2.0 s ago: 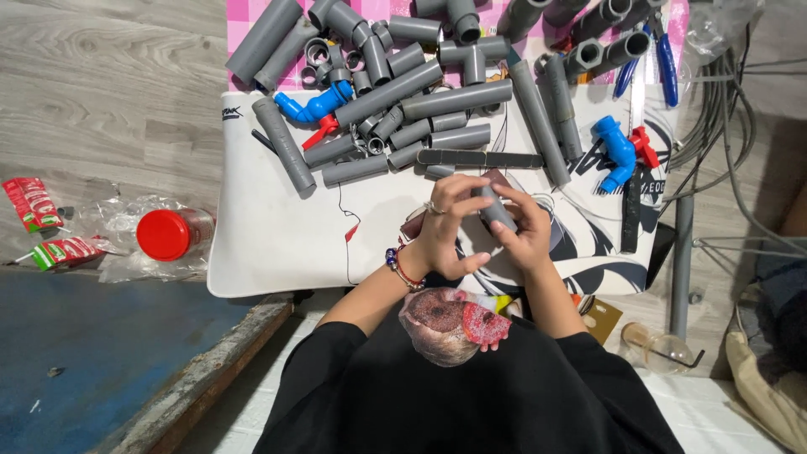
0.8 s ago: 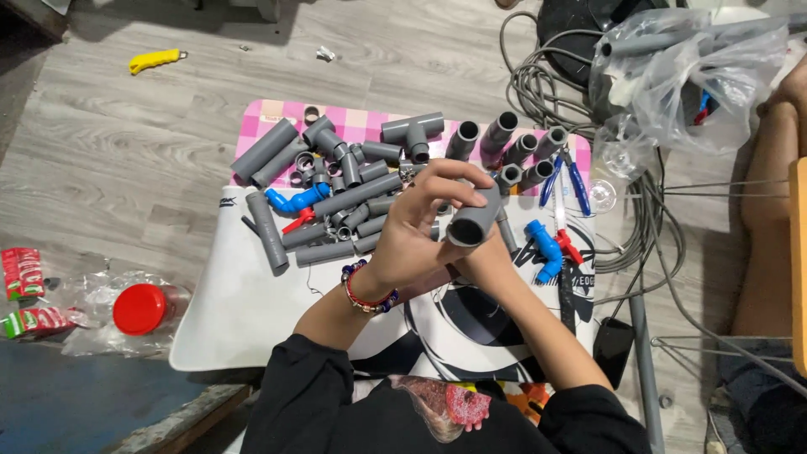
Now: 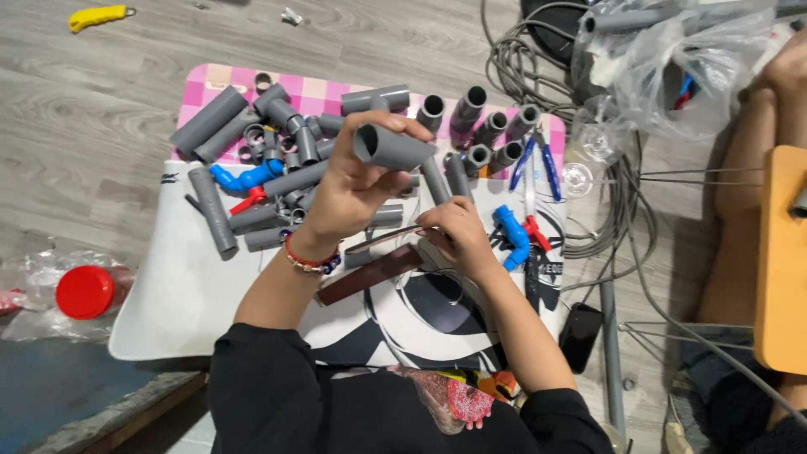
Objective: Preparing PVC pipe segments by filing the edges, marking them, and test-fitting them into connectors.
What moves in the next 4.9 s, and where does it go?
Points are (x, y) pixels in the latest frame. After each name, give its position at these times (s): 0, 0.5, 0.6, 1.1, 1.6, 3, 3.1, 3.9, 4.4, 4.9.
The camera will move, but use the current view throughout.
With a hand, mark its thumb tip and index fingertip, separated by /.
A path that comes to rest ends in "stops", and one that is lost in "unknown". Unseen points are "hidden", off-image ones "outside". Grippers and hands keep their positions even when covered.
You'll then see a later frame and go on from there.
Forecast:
short gray PVC pipe segment: (392, 148) (366, 179) (362, 207) (376, 194) (387, 208) (372, 188) (375, 187) (388, 206) (374, 188) (383, 194)
flat dark file: (388, 236) (360, 267) (361, 264) (374, 242) (387, 232) (461, 219) (401, 253) (381, 243) (391, 238) (404, 238)
left hand: (412, 171)/(401, 123) (365, 179)/(367, 136) (366, 194)/(372, 150) (364, 181)/(386, 152) (383, 196)/(399, 170) (366, 181)/(370, 142) (364, 181)/(373, 147) (376, 201)/(390, 170) (362, 186)/(369, 152) (376, 198)/(373, 164)
right hand: (416, 226)/(417, 226) (389, 249)/(389, 247) (395, 251)/(394, 247) (408, 222)/(395, 216) (422, 207)/(414, 217) (482, 208)/(477, 202) (427, 222)/(425, 233) (419, 223)/(411, 227) (431, 208)/(417, 221) (435, 211)/(422, 217)

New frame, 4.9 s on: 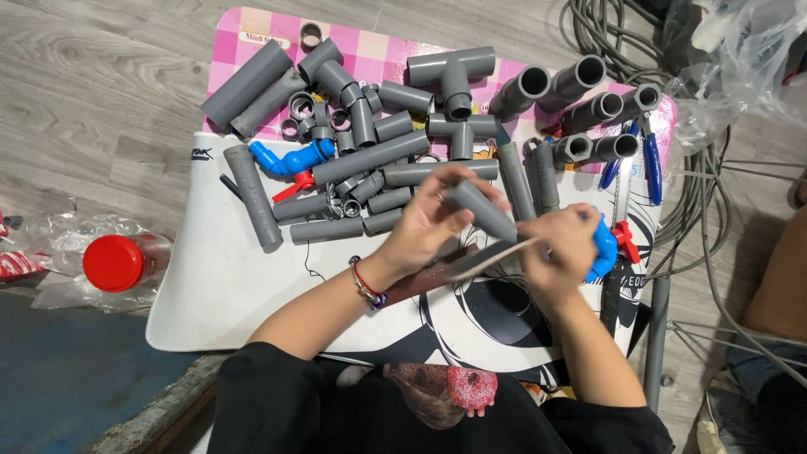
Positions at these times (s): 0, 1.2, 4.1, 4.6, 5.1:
short gray PVC pipe segment: (482, 211) (475, 210) (430, 199) (438, 204) (438, 202)
flat dark file: (492, 257) (504, 231) (516, 234) stops
left hand: (474, 215)/(472, 172) (465, 209)/(472, 167) (420, 182)/(432, 153) (428, 188)/(438, 159) (429, 188)/(438, 156)
right hand: (528, 225)/(511, 230) (508, 234)/(503, 235) unknown

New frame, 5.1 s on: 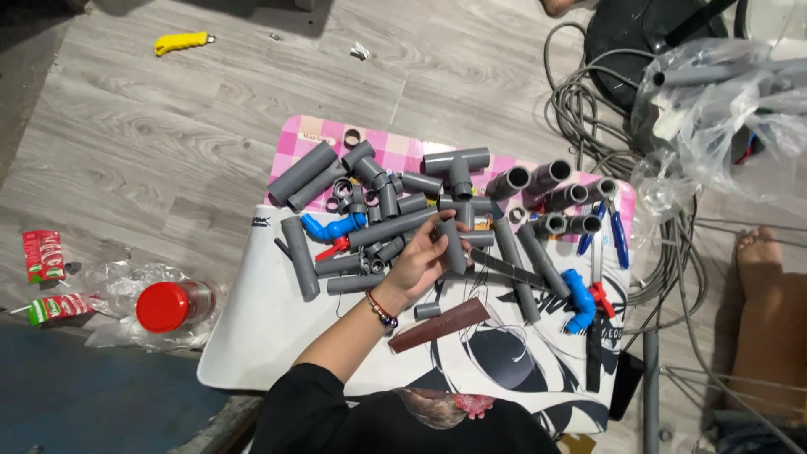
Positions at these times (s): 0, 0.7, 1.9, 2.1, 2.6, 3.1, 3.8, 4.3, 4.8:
short gray PVC pipe segment: (453, 246) (478, 253) (489, 289) (474, 277) (475, 279) (476, 279) (470, 270) (468, 277) (466, 292)
hacksaw blade with black taped handle: (595, 306) (595, 306) (595, 306) (595, 306) (595, 306) (595, 306) (601, 306) (619, 323) (735, 364)
left hand: (445, 235)/(451, 211) (487, 266)/(491, 216) (528, 329)/(506, 291) (515, 314)/(494, 281) (514, 312)/(492, 284) (509, 300)/(497, 277) (505, 284)/(498, 273) (506, 288)/(499, 277) (504, 309)/(499, 294)

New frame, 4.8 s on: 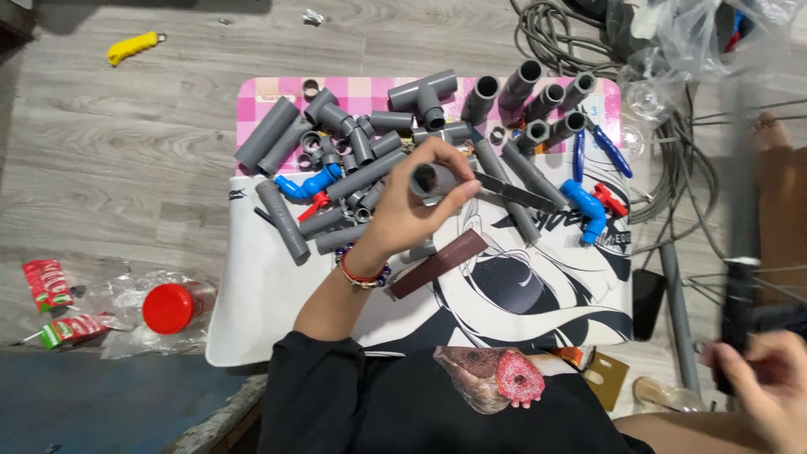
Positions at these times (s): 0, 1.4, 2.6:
short gray PVC pipe segment: (432, 180) (448, 234) (431, 246)
flat dark file: (517, 194) (517, 194) (486, 178)
hacksaw blade with black taped handle: (743, 240) (442, 126) (363, 153)
left hand: (475, 191)/(465, 174) (464, 245)/(462, 212) (454, 242)/(431, 220)
right hand: (722, 355)/(746, 358) (480, 234)/(493, 226) (493, 193)/(499, 176)

